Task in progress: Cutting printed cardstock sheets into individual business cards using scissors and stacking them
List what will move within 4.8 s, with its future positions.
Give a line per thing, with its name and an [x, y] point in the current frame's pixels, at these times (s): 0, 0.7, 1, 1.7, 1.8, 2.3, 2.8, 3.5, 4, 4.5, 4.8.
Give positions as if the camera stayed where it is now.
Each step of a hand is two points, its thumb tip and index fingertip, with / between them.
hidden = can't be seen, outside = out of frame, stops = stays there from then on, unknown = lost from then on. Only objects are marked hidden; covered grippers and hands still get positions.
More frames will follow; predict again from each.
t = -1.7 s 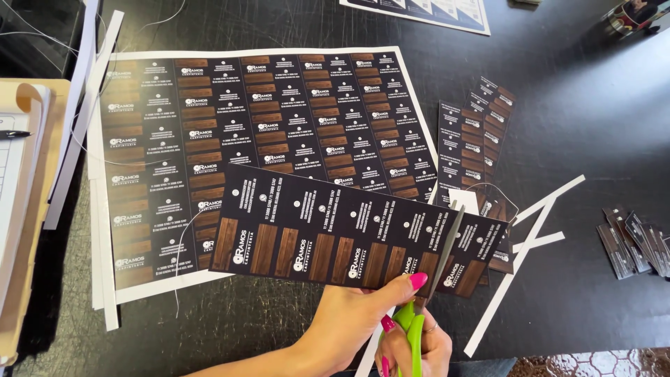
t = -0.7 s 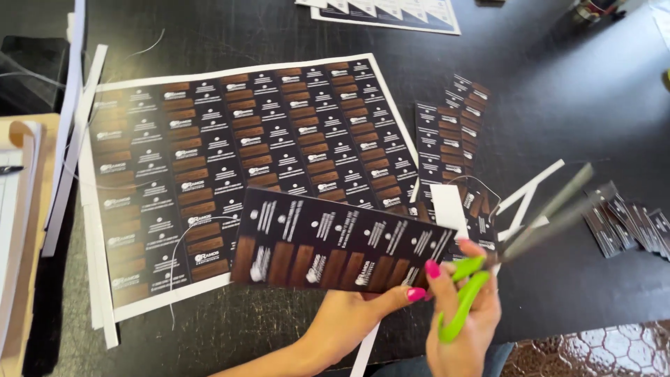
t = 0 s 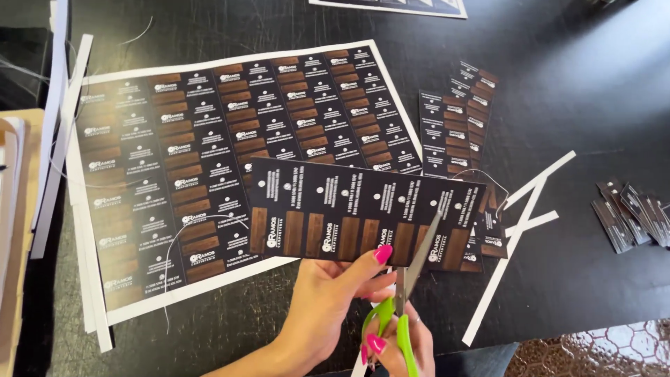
green-handled scissors: [401, 298] [400, 289] [400, 290] [402, 292] [402, 293] [402, 291] [415, 282] [415, 284] [414, 288] [501, 242] [450, 291]
strip of printed business cards: [366, 215] [360, 207] [360, 208] [362, 209] [363, 209] [363, 209] [366, 218] [362, 219] [360, 222] [373, 227] [373, 203]
left hand: [387, 253]/[388, 269] [381, 248]/[387, 251] [383, 247]/[385, 251] [384, 248]/[368, 269] [386, 248]/[370, 271] [388, 251]/[379, 268] [394, 263]/[401, 264] [397, 263]/[395, 278] [398, 265]/[400, 278] [412, 270]/[404, 279] [370, 235]/[374, 249]
right hand: [368, 337]/[373, 299] [368, 324]/[373, 293] [369, 323]/[371, 296] [366, 314]/[369, 302] [367, 315]/[369, 302] [368, 315]/[369, 303] [381, 304]/[381, 306] [383, 310]/[377, 312] [380, 320]/[374, 333] [438, 255]/[473, 233] [445, 292]/[412, 286]

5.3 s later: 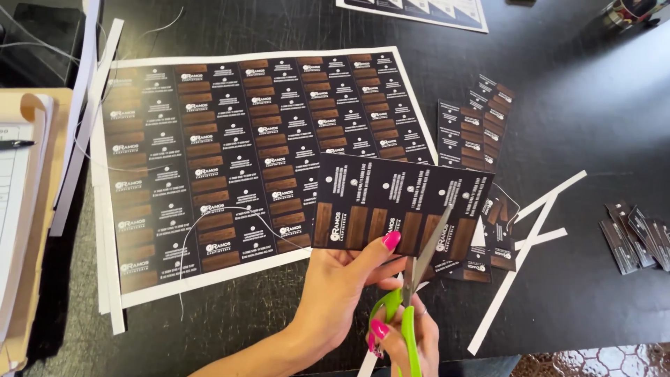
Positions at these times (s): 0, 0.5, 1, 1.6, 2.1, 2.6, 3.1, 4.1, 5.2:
green-handled scissors: [407, 291] [408, 290] [408, 292] [408, 291] [408, 291] [425, 286] [425, 288] [523, 248] [404, 288]
strip of printed business cards: [401, 207] [403, 207] [403, 210] [404, 210] [405, 211] [417, 226] [412, 229] [416, 232] [419, 214]
left hand: [396, 242]/[399, 240] [398, 243]/[400, 242] [398, 244]/[401, 245] [398, 244]/[400, 246] [401, 246]/[404, 239] [411, 260]/[406, 272] [414, 264]/[397, 295] [427, 269]/[423, 249] [392, 240]/[352, 259]
right hand: [376, 324]/[382, 286] [376, 319]/[382, 282] [373, 312]/[377, 290] [374, 313]/[374, 297] [375, 314]/[374, 301] [390, 305]/[389, 286] [390, 303]/[387, 293] [458, 260]/[489, 232] [372, 321]/[377, 281]

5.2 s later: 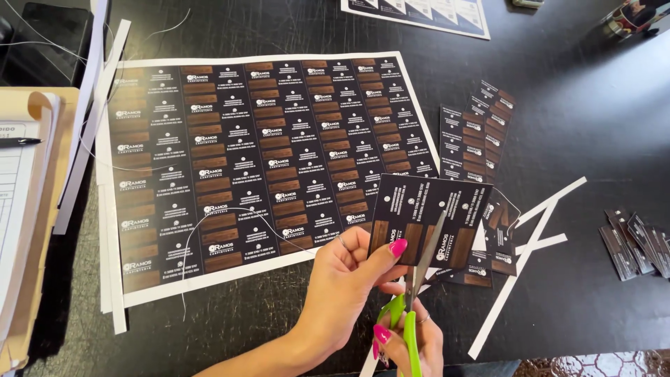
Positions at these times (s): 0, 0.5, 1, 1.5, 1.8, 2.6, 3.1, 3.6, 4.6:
green-handled scissors: [410, 294] [409, 293] [408, 295] [406, 295] [405, 296] [418, 288] [416, 289] [415, 286] [382, 296]
strip of printed business cards: [428, 222] [428, 221] [429, 222] [428, 220] [427, 220] [425, 237] [416, 238] [411, 235] [368, 190]
left hand: [400, 248]/[361, 266] [400, 246]/[367, 263] [398, 246]/[366, 264] [398, 244]/[365, 264] [398, 244]/[365, 264] [410, 263]/[378, 278] [408, 261]/[377, 278] [407, 257]/[376, 277] [372, 215]/[350, 238]
right hand: [378, 328]/[383, 287] [377, 326]/[381, 287] [373, 317]/[376, 298] [374, 315]/[375, 301] [375, 315]/[375, 303] [388, 308]/[390, 296] [387, 303]/[388, 298] [386, 305]/[386, 301] [351, 326]/[354, 288]

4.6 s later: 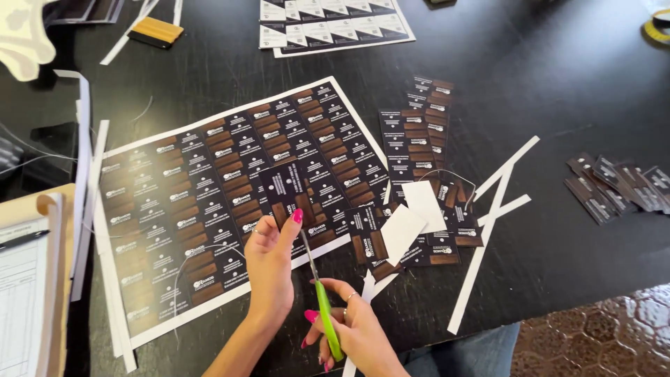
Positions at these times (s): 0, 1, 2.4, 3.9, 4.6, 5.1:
green-handled scissors: [317, 281] [291, 298] stops
bunch of cut business cards: [424, 235] [433, 221] [457, 227] [473, 224] [459, 217] [440, 199]
white-backed business card: [424, 203] [424, 203] [464, 156] stops
white-backed business card: [401, 232] hidden [518, 255] [520, 235] stops
left hand: [298, 216]/[281, 239] [429, 270]/[406, 207] [464, 136]/[465, 125] [462, 286]/[470, 211] [450, 253]/[458, 192] [428, 222]/[398, 149]
right hand: [309, 315]/[316, 284] [440, 242]/[462, 212] [531, 267]/[549, 235] [520, 172]/[512, 165] [463, 222]/[454, 205] [458, 188]/[449, 175]

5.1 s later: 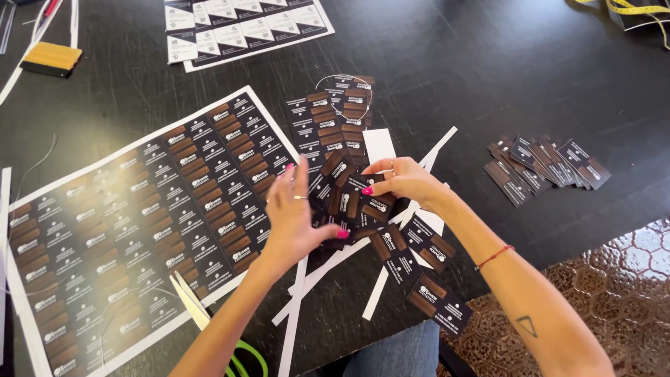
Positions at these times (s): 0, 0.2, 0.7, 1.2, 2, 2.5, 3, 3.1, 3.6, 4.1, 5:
bunch of cut business cards: [351, 206] [345, 203] [339, 204] [338, 196] [315, 194] [314, 197] [528, 253] [556, 289] [475, 332] [483, 345] [497, 350]
white-backed business card: [429, 223] [429, 223] [429, 223] [429, 223] [429, 223] [429, 223] [429, 223] [429, 223] [429, 223] [429, 223] [465, 309]
left hand: [341, 230]/[304, 162] [346, 229]/[309, 166] [329, 250]/[324, 172] [326, 233]/[315, 175] [296, 208]/[297, 192] [304, 206]/[314, 193] [437, 292]/[461, 225] [435, 326]/[461, 246] [450, 339]/[482, 313] [465, 363]/[474, 304] [454, 335]/[490, 317]
right hand: [369, 192]/[363, 178] [350, 196]/[351, 183] [351, 228]/[351, 185] [351, 229]/[352, 186] [335, 198]/[328, 162] [317, 212]/[326, 163] [531, 260]/[539, 255] [561, 299]/[564, 287] [493, 344]/[484, 325] [484, 351]/[492, 341] [502, 361]/[515, 355]

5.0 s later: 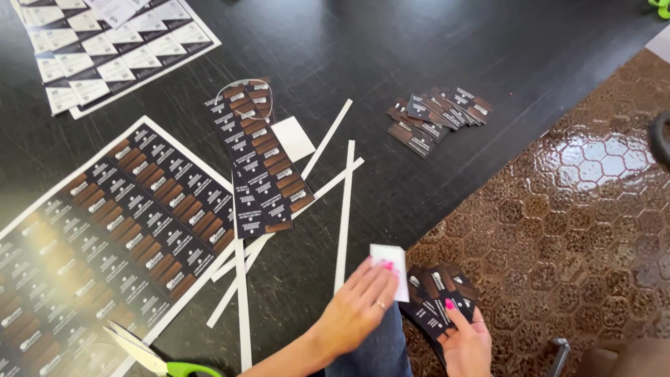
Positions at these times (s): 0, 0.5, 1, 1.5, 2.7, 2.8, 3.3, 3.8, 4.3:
bunch of cut business cards: [438, 298] [433, 260] [462, 266] [457, 271] [403, 191] [403, 191] [407, 174] [403, 191] [409, 183]
white-backed business card: [292, 138] [292, 138] [300, 138] [309, 136] hidden hidden hidden hidden hidden
left hand: [377, 298]/[401, 272] [382, 199]/[360, 173] [311, 139]/[287, 116] [333, 146]/[323, 136] [392, 193]/[393, 176] [390, 192]/[390, 171] [388, 186]/[399, 170] [381, 202]/[399, 169] [397, 186]/[403, 153]
right hand: [444, 307]/[454, 298] [438, 276]/[450, 262] [461, 301]/[475, 273] [480, 289]/[475, 273] [412, 198]/[439, 160] [413, 197]/[440, 159] [411, 204]/[409, 164] [413, 215]/[420, 165] [424, 186]/[416, 167]

